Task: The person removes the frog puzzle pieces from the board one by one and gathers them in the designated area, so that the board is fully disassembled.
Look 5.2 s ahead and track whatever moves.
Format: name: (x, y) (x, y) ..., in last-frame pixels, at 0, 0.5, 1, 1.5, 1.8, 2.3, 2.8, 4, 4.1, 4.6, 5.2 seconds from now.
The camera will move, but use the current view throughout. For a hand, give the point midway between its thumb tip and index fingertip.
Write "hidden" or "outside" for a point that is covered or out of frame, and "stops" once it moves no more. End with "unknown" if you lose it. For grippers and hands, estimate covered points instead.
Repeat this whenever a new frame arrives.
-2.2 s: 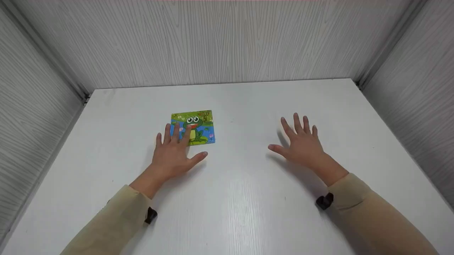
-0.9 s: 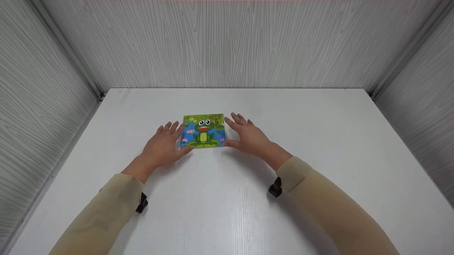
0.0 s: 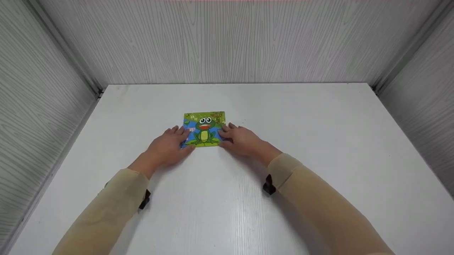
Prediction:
frog puzzle board: (204, 130) (218, 138) (233, 148) (240, 156) (243, 159) (249, 164) (253, 167) stops
green and blue corner puzzle piece: (193, 120) (193, 120) (193, 120) (193, 120) (193, 120) (193, 120) (193, 120) (193, 120) (193, 120) (243, 152) (243, 152)
left hand: (188, 135) (202, 144) (216, 155) (223, 163) (226, 166) (232, 171) (234, 175) stops
right hand: (216, 134) (231, 145) (248, 157) (257, 166) (261, 169) (267, 174) (272, 178) (237, 150) stops

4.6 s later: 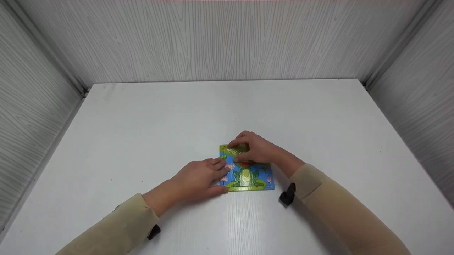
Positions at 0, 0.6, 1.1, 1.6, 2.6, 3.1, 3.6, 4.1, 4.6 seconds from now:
green and blue corner puzzle piece: (231, 154) (232, 153) (232, 153) (239, 138) (274, 126) stops
right hand: (228, 151) (228, 150) (227, 150) (237, 134) (272, 121) (271, 122) (272, 118) (257, 125) (242, 140)

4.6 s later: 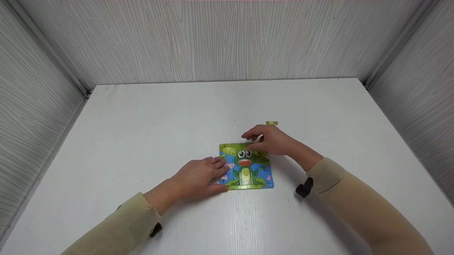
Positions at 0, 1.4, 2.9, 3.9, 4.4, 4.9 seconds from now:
left hand: (226, 174) (235, 177) stops
right hand: (242, 139) (236, 149) (235, 150) (235, 149) (238, 148) (239, 149)

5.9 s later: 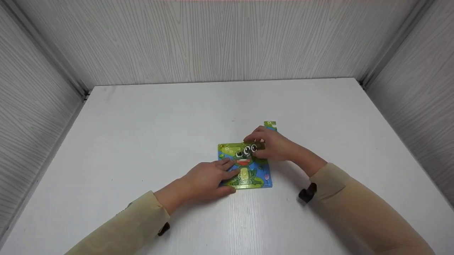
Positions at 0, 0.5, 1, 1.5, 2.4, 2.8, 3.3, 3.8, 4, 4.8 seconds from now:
frog eyes puzzle piece: (250, 148) (265, 130) (283, 119) (290, 119) (291, 125) stops
right hand: (245, 144) (264, 126) (283, 115) (289, 115) (290, 121) (290, 121) (277, 122) (256, 138) (251, 145) (249, 154)

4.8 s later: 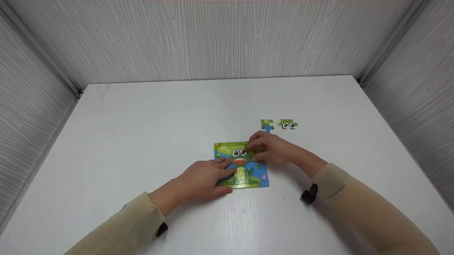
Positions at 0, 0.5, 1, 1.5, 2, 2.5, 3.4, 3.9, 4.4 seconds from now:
left hand: (232, 176) (238, 174) stops
right hand: (246, 153) (246, 153) (246, 153) (246, 153) (247, 153) (246, 153) (250, 147) stops

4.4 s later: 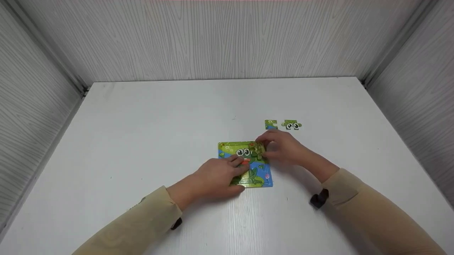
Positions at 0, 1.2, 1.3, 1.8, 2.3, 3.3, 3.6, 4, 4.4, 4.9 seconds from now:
green and brown corner puzzle piece: (258, 150) (291, 127) (293, 126) (304, 126) (310, 126) stops
right hand: (256, 145) (289, 123) (292, 122) (305, 122) (311, 122) (312, 122) (310, 120) (287, 125) (259, 139) (235, 152)

